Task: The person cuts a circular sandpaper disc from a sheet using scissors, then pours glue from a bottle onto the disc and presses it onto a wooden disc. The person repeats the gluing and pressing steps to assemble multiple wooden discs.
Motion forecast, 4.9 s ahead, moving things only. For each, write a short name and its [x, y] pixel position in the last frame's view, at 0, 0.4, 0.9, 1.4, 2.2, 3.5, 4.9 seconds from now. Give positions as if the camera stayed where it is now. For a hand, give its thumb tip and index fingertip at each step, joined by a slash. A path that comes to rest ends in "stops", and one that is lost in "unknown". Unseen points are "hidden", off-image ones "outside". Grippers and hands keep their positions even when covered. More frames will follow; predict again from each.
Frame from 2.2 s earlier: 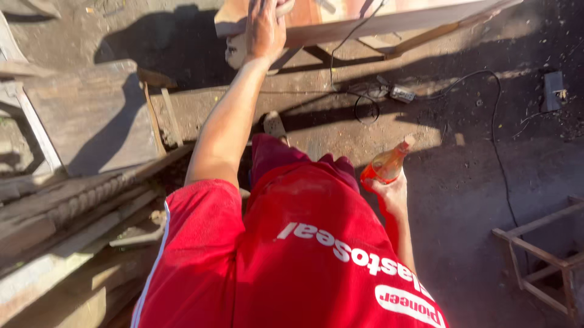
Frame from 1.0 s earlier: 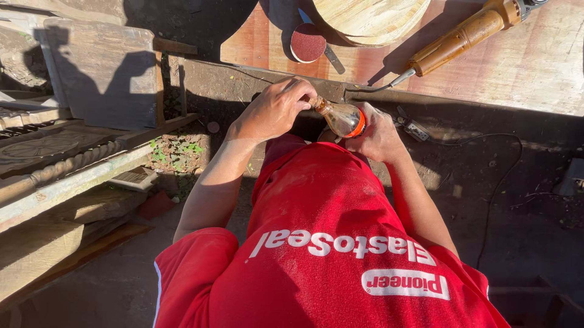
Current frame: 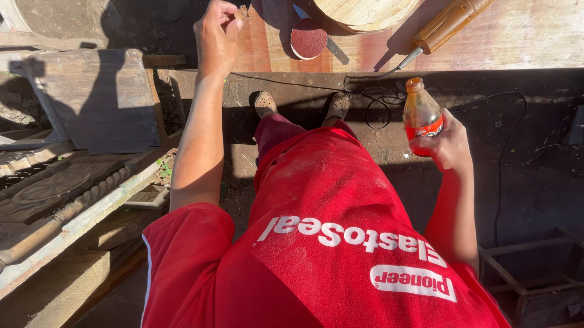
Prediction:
glue bottle with red label: [422, 117] [415, 106] [407, 97] [356, 62] [293, 60] [293, 46] [310, 34]
small brown bottle stopper: [241, 14] [252, 18] [265, 22] stops
red sandpaper disc with white back: [308, 37] [308, 37] [316, 36] [288, 71] [245, 79] [245, 79] [249, 70]
left hand: [242, 21]/[237, 14] [291, 42]/[282, 34] [331, 49]/[311, 32] [267, 66]/[295, 49] [239, 70]/[249, 57] [231, 73]/[257, 49] [245, 68]/[250, 51]
right hand: [410, 140]/[418, 111] [401, 136]/[416, 107] [398, 127]/[413, 91] [389, 71]/[381, 33] [329, 63]/[295, 25] [348, 41]/[299, 16] [360, 33]/[319, 2]

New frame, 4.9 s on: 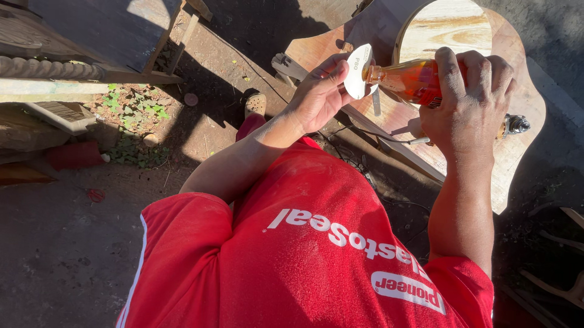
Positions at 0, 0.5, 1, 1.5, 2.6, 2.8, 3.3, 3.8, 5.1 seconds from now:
glue bottle with red label: [411, 80] [411, 82] [411, 82] [404, 92] [411, 90] [404, 101] [403, 99] [403, 96] [400, 107]
red sandpaper disc with white back: [359, 71] [362, 72] [365, 73] [361, 72] [358, 77] [357, 81] [359, 77] [357, 71] [364, 82]
left hand: [341, 67]/[350, 58] [345, 67]/[353, 61] [349, 66]/[355, 62] [347, 63]/[354, 62] [339, 62]/[359, 62] [342, 69]/[358, 68] [342, 65]/[357, 67] [338, 54]/[358, 56] [353, 77]/[365, 73]
right hand: [439, 103]/[443, 65] [445, 107]/[446, 67] [444, 110]/[446, 67] [426, 109]/[435, 68] [423, 117]/[437, 78] [419, 119]/[433, 81] [413, 119]/[429, 81] [414, 116]/[431, 76] [402, 132]/[423, 92]

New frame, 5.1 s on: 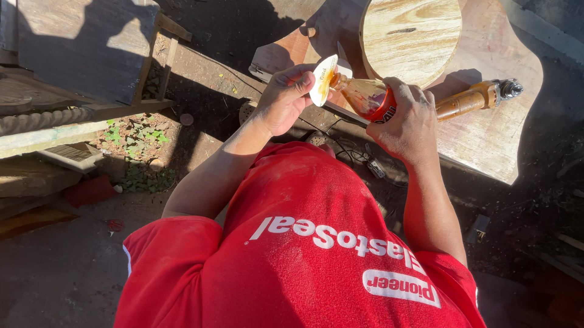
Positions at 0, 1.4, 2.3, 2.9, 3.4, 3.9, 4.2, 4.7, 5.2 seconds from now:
glue bottle with red label: [367, 97] [353, 103] [310, 60] [297, 57] stops
small brown bottle stopper: [310, 32] [310, 32] [310, 32] [310, 32] [306, 35] [300, 40] [304, 45] [309, 43] [309, 43]
red sandpaper disc with white back: [323, 80] [323, 76] [221, 77] [183, 85] [126, 132] [179, 113] [195, 114] [219, 98] [243, 99]
round layered backing disc: [343, 72] [343, 72] [343, 72] [343, 72] [343, 72] [343, 72] [343, 72] [343, 72] [339, 92]
left hand: [310, 78]/[323, 72] [327, 102]/[326, 77] [204, 77]/[217, 69] [164, 86]/[178, 75] [106, 134]/[119, 124] [163, 114]/[172, 110] [182, 112]/[189, 109] [192, 96]/[219, 83] [221, 99]/[240, 80]
right hand: [375, 123]/[387, 79] [355, 131]/[364, 95] [297, 78]/[313, 44] [317, 52]/[315, 33] unknown

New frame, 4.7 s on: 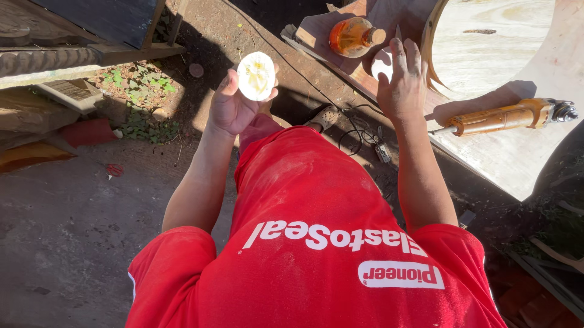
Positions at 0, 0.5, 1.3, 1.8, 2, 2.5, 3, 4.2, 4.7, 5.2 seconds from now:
red sandpaper disc with white back: [256, 76] [291, 89] [374, 143] [334, 147] [316, 162] [316, 188] [340, 197] [335, 210] [339, 214] [343, 213]
round layered backing disc: [383, 65] [385, 88] [457, 165] [393, 183] [347, 198] [329, 202] [354, 205] [350, 217] [354, 216] [359, 211]
left hand: [228, 71]/[258, 58] [267, 86]/[290, 66] [360, 136]/[384, 124] [310, 136]/[341, 133] [290, 147]/[319, 146] [297, 181]/[334, 174] [322, 196]/[355, 183] [309, 221]/[349, 185] [311, 228]/[351, 187] [316, 234]/[355, 186]
right hand: [382, 76]/[397, 41] [379, 90]/[385, 77] [482, 179]/[463, 143] [412, 201]/[399, 167] [348, 213]/[361, 179] [320, 213]/[337, 194] [345, 215]/[365, 197] [343, 222]/[356, 210] [344, 220]/[358, 206] [349, 215]/[364, 202]

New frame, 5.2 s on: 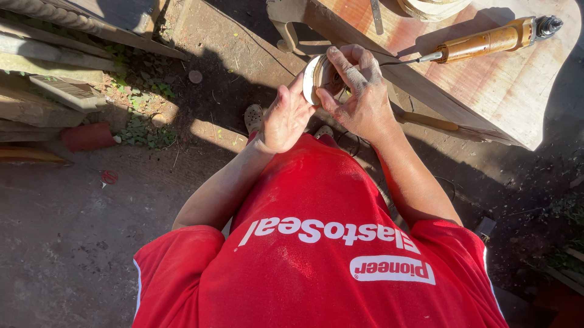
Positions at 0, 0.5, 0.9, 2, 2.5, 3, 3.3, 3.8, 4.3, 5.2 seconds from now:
round layered backing disc: [328, 78] [330, 77] [335, 74] [336, 74] [326, 77] [322, 74] [319, 72] [322, 64] [321, 62] [336, 50]
left hand: [278, 88]/[323, 60] [284, 87]/[328, 56] [293, 87]/[334, 57] [286, 83]/[324, 69] [284, 88]/[324, 68] [286, 93]/[323, 63] [284, 93]/[319, 59] [285, 91]/[319, 57] [286, 93]/[321, 53] [295, 93]/[324, 58]
right hand: [320, 96]/[328, 51] [325, 96]/[333, 49] [330, 87]/[343, 38] [327, 86]/[336, 46] [324, 96]/[325, 56] [314, 94]/[322, 54] [311, 95]/[319, 52] [311, 86]/[323, 45] [311, 82]/[322, 40] [322, 61]/[343, 17]

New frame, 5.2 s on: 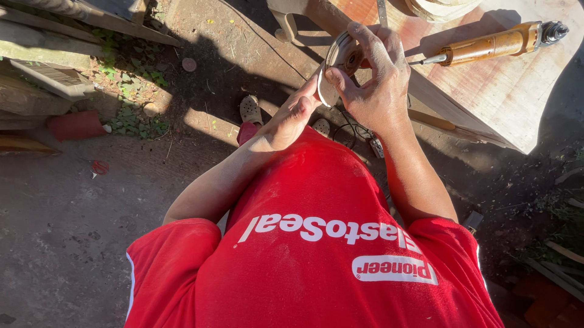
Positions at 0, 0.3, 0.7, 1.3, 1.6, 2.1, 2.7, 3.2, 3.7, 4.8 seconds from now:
red sandpaper disc with white back: [326, 84] [325, 79] [318, 80] [311, 77] [315, 71] [317, 75] [314, 80] [311, 82] [306, 82] [312, 71]
round layered backing disc: [345, 56] [347, 52] [337, 67] [326, 73] [329, 68] [333, 70] [329, 77] [331, 74] [326, 76] [330, 70]
left hand: [302, 101]/[331, 61] [297, 96]/[332, 60] [290, 93]/[331, 59] [280, 80]/[325, 57] [301, 99]/[322, 59] [283, 91]/[326, 58] [293, 71]/[327, 62] [289, 77]/[322, 57] [279, 75]/[318, 58] [290, 100]/[322, 59]
right hand: [330, 67]/[355, 23] [332, 77]/[349, 29] [322, 86]/[344, 38] [321, 91]/[332, 42] [320, 88]/[340, 38] [325, 90]/[341, 39] [318, 95]/[337, 42] [319, 92]/[344, 38] [317, 96]/[337, 44] [318, 90]/[345, 30]

